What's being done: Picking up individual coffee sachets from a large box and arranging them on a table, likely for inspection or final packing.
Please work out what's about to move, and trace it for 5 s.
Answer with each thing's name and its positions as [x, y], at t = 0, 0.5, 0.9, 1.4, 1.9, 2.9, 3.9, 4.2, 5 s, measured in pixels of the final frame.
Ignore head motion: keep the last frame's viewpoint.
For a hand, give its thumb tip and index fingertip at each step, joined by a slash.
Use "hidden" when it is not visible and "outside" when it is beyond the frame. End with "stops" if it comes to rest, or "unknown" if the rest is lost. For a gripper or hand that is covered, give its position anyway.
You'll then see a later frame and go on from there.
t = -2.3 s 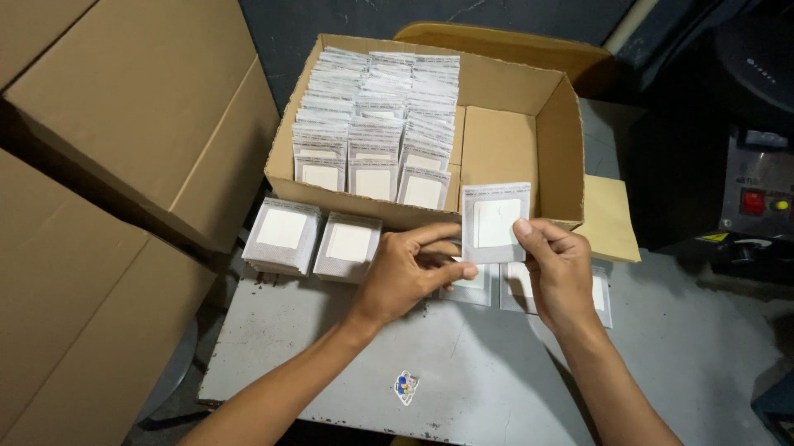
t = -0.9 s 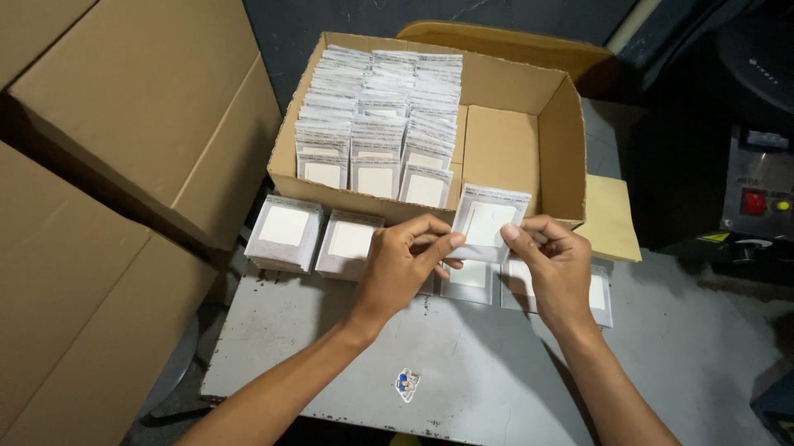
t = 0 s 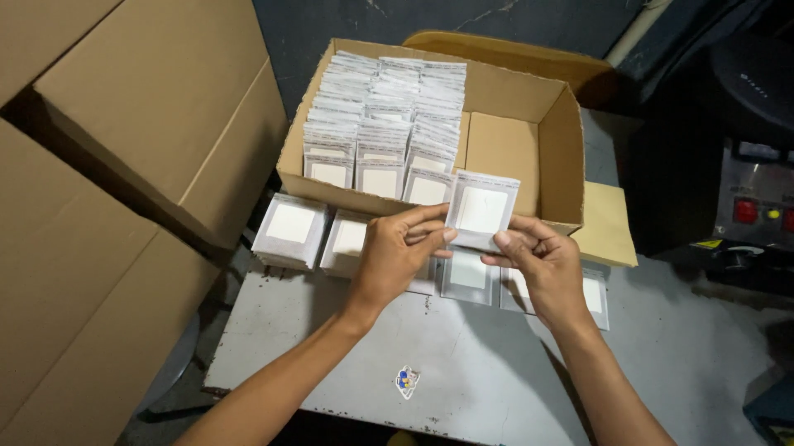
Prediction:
small bunch of white coffee sachets: [480, 212] [483, 219] [469, 227] [393, 255] [347, 252] [342, 250] stops
left hand: [454, 232]/[455, 208] [450, 237]/[443, 222] [401, 216]/[398, 214] [287, 247]/[291, 235] [304, 252]/[315, 248] [303, 254]/[316, 239] [307, 247]/[318, 233] [308, 246]/[317, 230] [281, 245]/[279, 226]
right hand: [497, 235]/[494, 216] [501, 239]/[510, 219] [486, 247]/[510, 218] [413, 274]/[417, 253] [368, 257]/[374, 237] [355, 258]/[367, 242] [367, 266]/[373, 247] [366, 266]/[373, 247] [349, 281]/[338, 260]

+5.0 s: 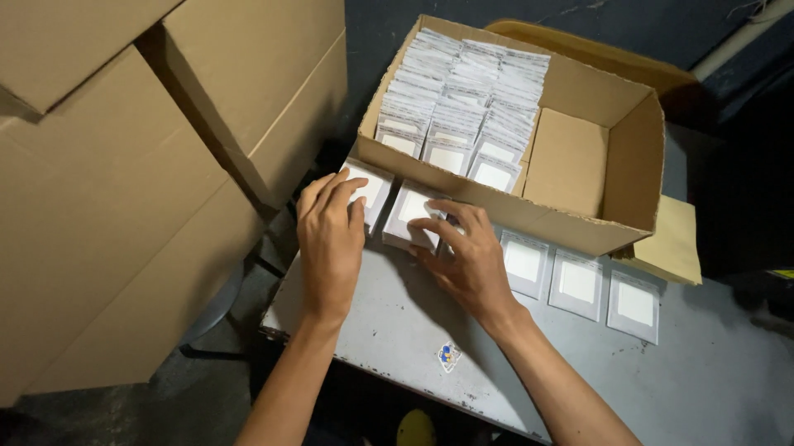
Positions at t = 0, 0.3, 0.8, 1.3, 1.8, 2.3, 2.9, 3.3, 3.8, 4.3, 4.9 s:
small bunch of white coffee sachets: [397, 144] [397, 144] [397, 144] [397, 144] [395, 129] [405, 127] [493, 132] [534, 215] [539, 228] [538, 241] [545, 254]
left hand: [363, 202]/[365, 184] [360, 193]/[368, 182] [410, 149]/[421, 131] [395, 124]/[424, 110] [376, 92]/[404, 78] [384, 89]/[399, 72] [484, 138]/[473, 139] [539, 211]/[525, 208] [540, 212]/[535, 214] [536, 211]/[535, 224] [554, 241]/[540, 235]
right hand: [418, 248]/[414, 225] [426, 242]/[439, 214] [530, 170]/[530, 147] [439, 165]/[434, 141] [411, 151]/[408, 101] [408, 129]/[427, 109] [532, 129]/[542, 110] [563, 199]/[559, 200] [600, 208]/[583, 212] [583, 218]/[575, 222] [563, 236]/[563, 214]

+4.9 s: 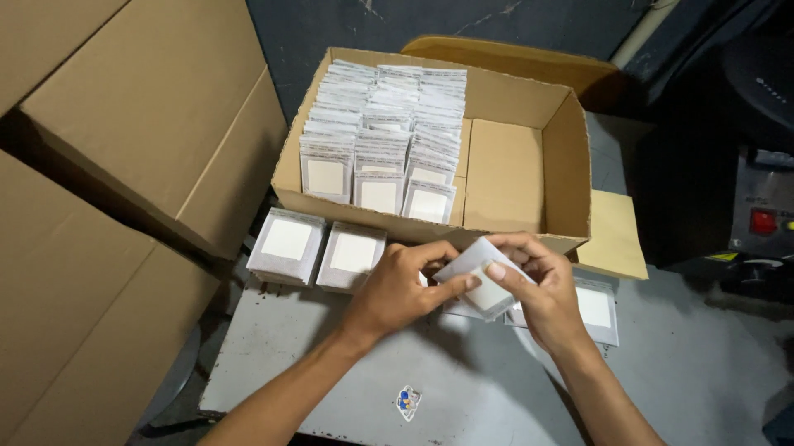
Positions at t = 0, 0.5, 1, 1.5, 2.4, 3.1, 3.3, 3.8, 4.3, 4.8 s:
small bunch of white coffee sachets: [484, 280] [478, 289] [464, 288] [479, 282] [483, 264] [468, 261] [469, 258] [465, 241] [467, 246] [466, 239]
left hand: [475, 280]/[460, 275] [470, 274]/[453, 286] [456, 251]/[438, 282] [461, 257]/[446, 282] [466, 267]/[459, 263] [469, 271]/[455, 265] [470, 274]/[452, 265] [469, 257]/[449, 249] [473, 258]/[461, 249] [465, 253]/[457, 242]
right hand: [490, 267]/[490, 241] [487, 265]/[488, 259] [489, 255]/[479, 255] [493, 250]/[491, 246] [507, 259]/[528, 228] [500, 254]/[513, 225] [505, 249]/[517, 222] [496, 254]/[517, 216] [489, 261]/[513, 217] [485, 262]/[511, 213]

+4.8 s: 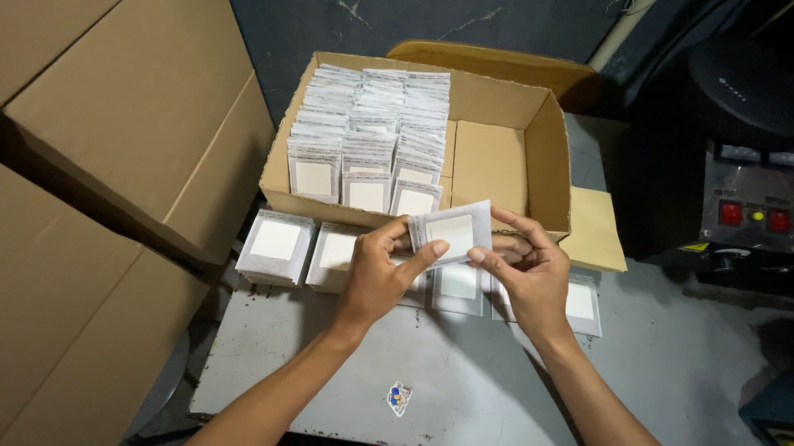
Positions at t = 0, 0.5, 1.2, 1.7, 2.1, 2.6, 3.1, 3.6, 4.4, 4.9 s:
small bunch of white coffee sachets: [450, 234] [456, 256] [445, 233] [451, 234] [463, 223] [462, 253] [464, 252] [466, 260] [465, 267] [458, 257]
left hand: [449, 246]/[441, 236] [458, 262]/[434, 273] [461, 256]/[442, 244] [459, 274]/[441, 223] [446, 264]/[429, 208] [442, 244]/[439, 253] [433, 231]/[439, 226] [452, 254]/[442, 261] [450, 253]/[451, 265] [429, 230]/[439, 242]
right hand: [469, 256]/[493, 208] [481, 248]/[503, 206] [475, 253]/[493, 213] [461, 265]/[488, 211] [480, 249]/[505, 199] [460, 255]/[461, 247] [476, 263]/[484, 255] [490, 246]/[496, 236] [471, 260]/[470, 253] [465, 247]/[457, 252]

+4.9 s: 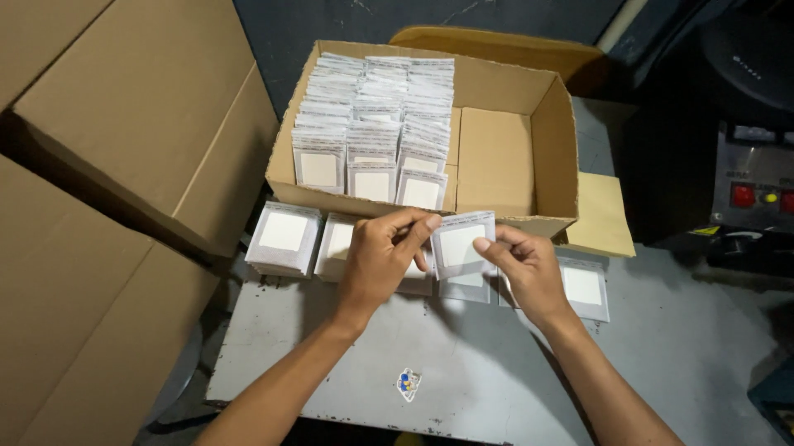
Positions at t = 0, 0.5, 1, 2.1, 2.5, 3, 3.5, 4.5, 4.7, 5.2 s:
small bunch of white coffee sachets: [463, 245] [454, 242] [395, 255] [350, 242] stops
left hand: [434, 218]/[444, 230] [410, 215]/[412, 227] [275, 231]/[286, 219] [287, 249]/[304, 229] [245, 241]/[248, 221] [269, 258]/[268, 234] [270, 252]/[267, 233] [375, 187]/[381, 183] [397, 179]/[402, 185] [406, 178]/[404, 187]
right hand: [470, 235]/[462, 240] [462, 253]/[466, 241] [404, 273]/[407, 241] [350, 250]/[373, 231] [329, 273]/[338, 252] [329, 286]/[321, 263] [329, 288]/[322, 269] [439, 210]/[443, 189] [434, 215]/[442, 192] [437, 208]/[442, 179]

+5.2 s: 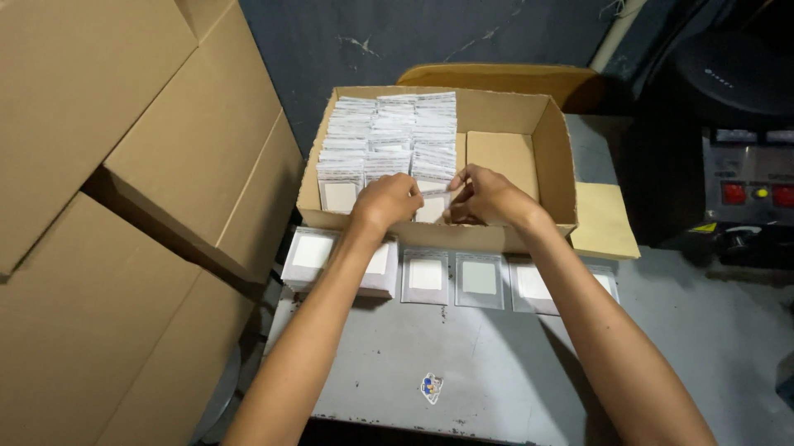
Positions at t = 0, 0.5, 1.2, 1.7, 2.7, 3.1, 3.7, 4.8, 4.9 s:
small bunch of white coffee sachets: [432, 206] [440, 201] [471, 188] [483, 229] [476, 233] [481, 242] [482, 241] [483, 281] [487, 287]
left hand: [417, 200]/[417, 207] [416, 195]/[415, 183] [463, 224]/[441, 217] [480, 259]/[457, 238] [471, 267]/[452, 236] [478, 272]/[453, 245] [469, 265]/[448, 234] [464, 259]/[462, 267] [471, 266]/[468, 273]
right hand: [446, 223]/[449, 198] [454, 199]/[453, 194] [472, 223]/[480, 195] [483, 258]/[486, 228] [497, 258]/[505, 232] [497, 263]/[497, 257] [509, 251]/[493, 264] [492, 275]/[492, 274] [496, 267]/[501, 274]

